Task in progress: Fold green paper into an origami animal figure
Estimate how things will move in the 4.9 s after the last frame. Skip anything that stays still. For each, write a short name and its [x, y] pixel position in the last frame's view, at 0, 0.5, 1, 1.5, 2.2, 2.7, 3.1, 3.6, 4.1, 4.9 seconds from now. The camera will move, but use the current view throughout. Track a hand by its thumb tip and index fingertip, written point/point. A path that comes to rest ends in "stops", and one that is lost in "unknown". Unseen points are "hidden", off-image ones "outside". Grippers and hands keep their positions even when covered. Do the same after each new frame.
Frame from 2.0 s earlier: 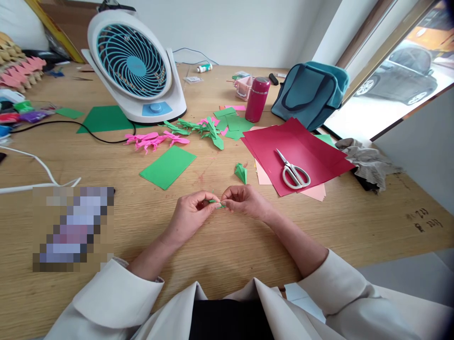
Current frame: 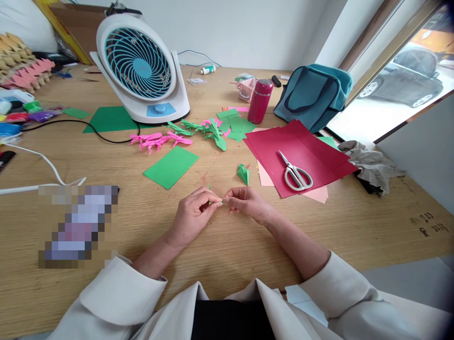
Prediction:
left hand: [219, 202]/[222, 205] [216, 199]/[217, 203] [217, 201]/[217, 204] [219, 202]/[219, 205] [215, 197]/[213, 202] [217, 198]/[217, 202] [215, 193]/[219, 192] [217, 198]/[216, 198] [221, 199]/[215, 186] [219, 197]/[212, 183]
right hand: [220, 200]/[227, 205] [221, 197]/[226, 201] [225, 200]/[223, 204] [225, 201]/[222, 205] [225, 197]/[224, 201] [215, 211]/[216, 208] [218, 203]/[220, 208] [220, 201]/[223, 206] [221, 195]/[225, 197] [219, 197]/[226, 199]

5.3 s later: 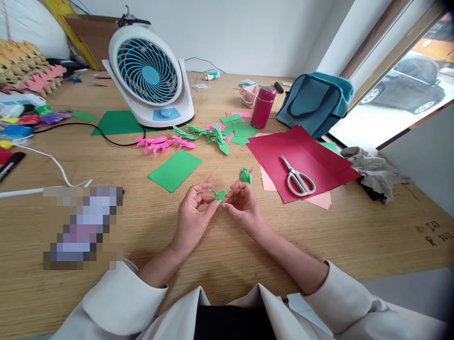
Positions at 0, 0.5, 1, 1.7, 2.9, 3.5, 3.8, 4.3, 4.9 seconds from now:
small green origami animal: [221, 195] [222, 197] [220, 200] [215, 193] [214, 197] [209, 194] [207, 195] [210, 197] [214, 199]
left hand: [220, 200]/[211, 186] [223, 202]/[221, 202] [223, 203]/[220, 204] [219, 197]/[212, 194] [221, 198]/[220, 194] [212, 192]/[211, 191] [217, 195]/[212, 193] [220, 198]/[215, 193] [223, 202]/[219, 196]
right hand: [222, 203]/[230, 191] [224, 201]/[227, 201] [225, 201]/[230, 204] [221, 204]/[221, 200] [221, 204]/[223, 204] [220, 210]/[208, 204] [219, 212]/[208, 205] [228, 200]/[228, 192] [224, 202]/[222, 203]

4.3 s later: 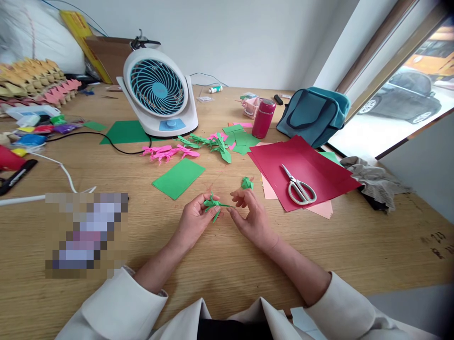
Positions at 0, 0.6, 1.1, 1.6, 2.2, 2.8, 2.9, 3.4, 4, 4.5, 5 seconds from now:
small green origami animal: [214, 205] [216, 207] [217, 208] [216, 207] [217, 212] [218, 214] [219, 216] [223, 221] [226, 198] [217, 205] [216, 203]
left hand: [223, 206]/[218, 201] [226, 210]/[221, 204] [225, 212]/[224, 208] [223, 209]/[220, 207] [224, 215]/[223, 214] [221, 213]/[223, 214] [223, 214]/[224, 217] [225, 216]/[226, 219] [214, 199]/[220, 195] [225, 207]/[223, 209] [224, 209]/[213, 198]
right hand: [231, 208]/[231, 200] [226, 210]/[225, 211] [224, 209]/[227, 211] [230, 210]/[227, 211] [227, 210]/[229, 212] [232, 206]/[228, 207] [234, 202]/[228, 206] [229, 212]/[228, 214] [232, 204]/[233, 205] [227, 214]/[220, 215] [229, 210]/[226, 211]

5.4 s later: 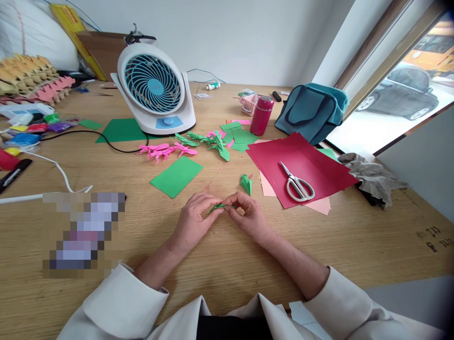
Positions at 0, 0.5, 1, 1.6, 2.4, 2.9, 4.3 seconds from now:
small green origami animal: [218, 206] [219, 211] [220, 216] [221, 215] [227, 207] stops

